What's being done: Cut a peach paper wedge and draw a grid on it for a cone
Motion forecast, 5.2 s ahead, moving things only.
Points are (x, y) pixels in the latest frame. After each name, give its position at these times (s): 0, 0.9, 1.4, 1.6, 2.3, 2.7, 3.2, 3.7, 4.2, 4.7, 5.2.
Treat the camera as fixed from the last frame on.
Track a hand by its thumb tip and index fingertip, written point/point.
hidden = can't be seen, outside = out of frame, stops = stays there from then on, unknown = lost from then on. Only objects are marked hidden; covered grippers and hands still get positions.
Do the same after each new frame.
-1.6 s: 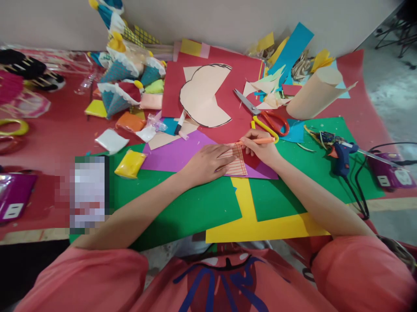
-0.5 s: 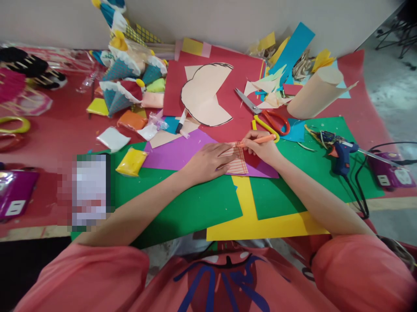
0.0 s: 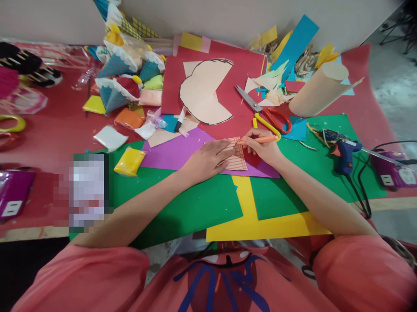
peach paper wedge with grid lines: (234, 155) (233, 150) (233, 150) (233, 149) (232, 146) (232, 146) (231, 143) (231, 142) (227, 139) stops

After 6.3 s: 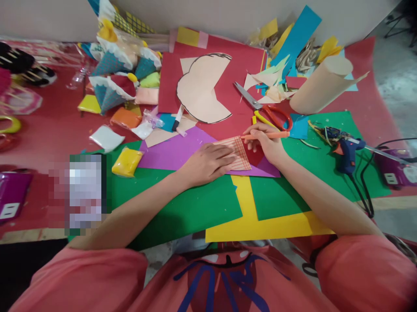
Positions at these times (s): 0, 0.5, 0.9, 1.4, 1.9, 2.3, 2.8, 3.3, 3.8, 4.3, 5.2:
left hand: (231, 166)/(236, 158) (227, 165)/(236, 156) (228, 164)/(236, 158) (228, 164)/(235, 158) (229, 164)/(236, 157) (225, 160)/(234, 153) (225, 160)/(234, 152) (226, 160)/(233, 153) (226, 160)/(234, 152) (225, 160)/(233, 151) (224, 159)/(231, 149)
right hand: (248, 130)/(246, 136) (242, 136)/(241, 141) (242, 136)/(241, 142) (244, 138)/(243, 145) (245, 139)/(244, 146) (245, 135)/(244, 141) (243, 135)/(244, 143) stops

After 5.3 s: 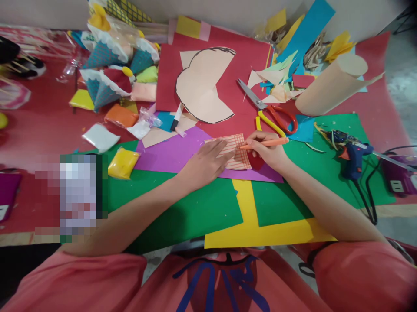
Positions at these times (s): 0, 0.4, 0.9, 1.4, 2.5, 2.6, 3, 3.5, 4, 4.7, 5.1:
peach paper wedge with grid lines: (235, 153) (236, 152) (235, 150) (233, 147) (228, 140) (228, 140) (229, 141) (229, 141) (230, 142) (239, 162) (240, 162)
left hand: (226, 161)/(234, 151) (227, 162)/(235, 153) (225, 161)/(233, 151) (226, 161)/(234, 149) (228, 165)/(235, 153) (228, 164)/(235, 153) (231, 168)/(237, 158) (230, 168)/(237, 159) (230, 168)/(237, 157) (231, 171)/(238, 162) (232, 171)/(238, 162)

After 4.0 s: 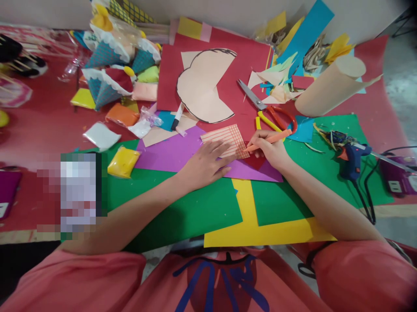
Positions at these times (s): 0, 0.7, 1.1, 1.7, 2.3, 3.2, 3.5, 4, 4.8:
peach paper wedge with grid lines: (230, 141) (239, 162) (239, 162) (240, 162) (239, 157) (238, 157) (238, 155) (237, 151) (236, 150)
orange marker pen: (270, 140) (265, 142) stops
right hand: (251, 140)/(252, 148) (244, 138)/(245, 144) (242, 139)/(243, 144) (243, 140)/(243, 145) (243, 139)/(245, 146) (245, 139)/(247, 148) (243, 142)/(246, 150) (245, 139)/(249, 149) (243, 144)/(247, 151)

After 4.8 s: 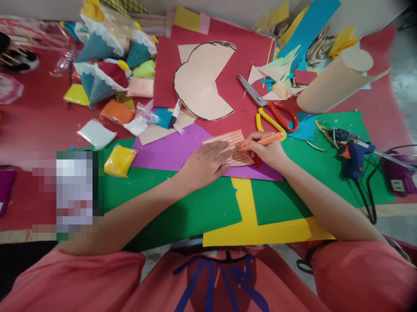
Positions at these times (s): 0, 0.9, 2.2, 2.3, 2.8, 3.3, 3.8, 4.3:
peach paper wedge with grid lines: (235, 148) (231, 144) (230, 140) (230, 140) (229, 140) (229, 141) (233, 143) (239, 157)
right hand: (243, 142)/(247, 150) (243, 139)/(249, 149) (244, 145)/(247, 152) (245, 144)/(248, 152) (246, 147)/(248, 154) (247, 149)/(250, 156) (253, 126)/(248, 135) (243, 136)/(248, 141)

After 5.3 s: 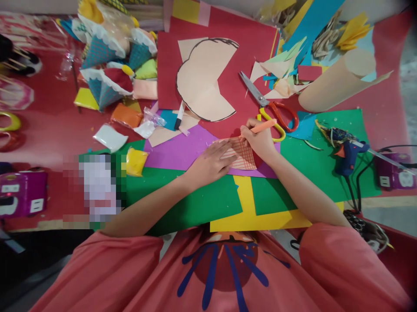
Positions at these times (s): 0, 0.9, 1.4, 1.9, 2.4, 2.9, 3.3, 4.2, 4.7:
peach paper wedge with grid lines: (240, 154) (240, 155) (240, 152) (237, 149) (237, 148) (235, 141) (232, 139) (228, 135) (228, 135)
orange marker pen: (259, 128) (255, 130) (268, 129) (255, 132) (256, 131) (264, 133) (255, 133) stops
left hand: (231, 163)/(237, 158) (230, 162)/(237, 158) (228, 161)/(235, 154) (227, 159)/(235, 151) (227, 160)/(235, 152) (227, 158)/(232, 150) (228, 158)/(232, 152) stops
right hand: (238, 127)/(250, 135) (238, 131)/(249, 136) (244, 125)/(252, 136) (235, 130)/(246, 136) (236, 133)/(247, 137) (241, 129)/(251, 138) (235, 133)/(245, 138) (236, 136)/(246, 141) (238, 138)/(248, 141)

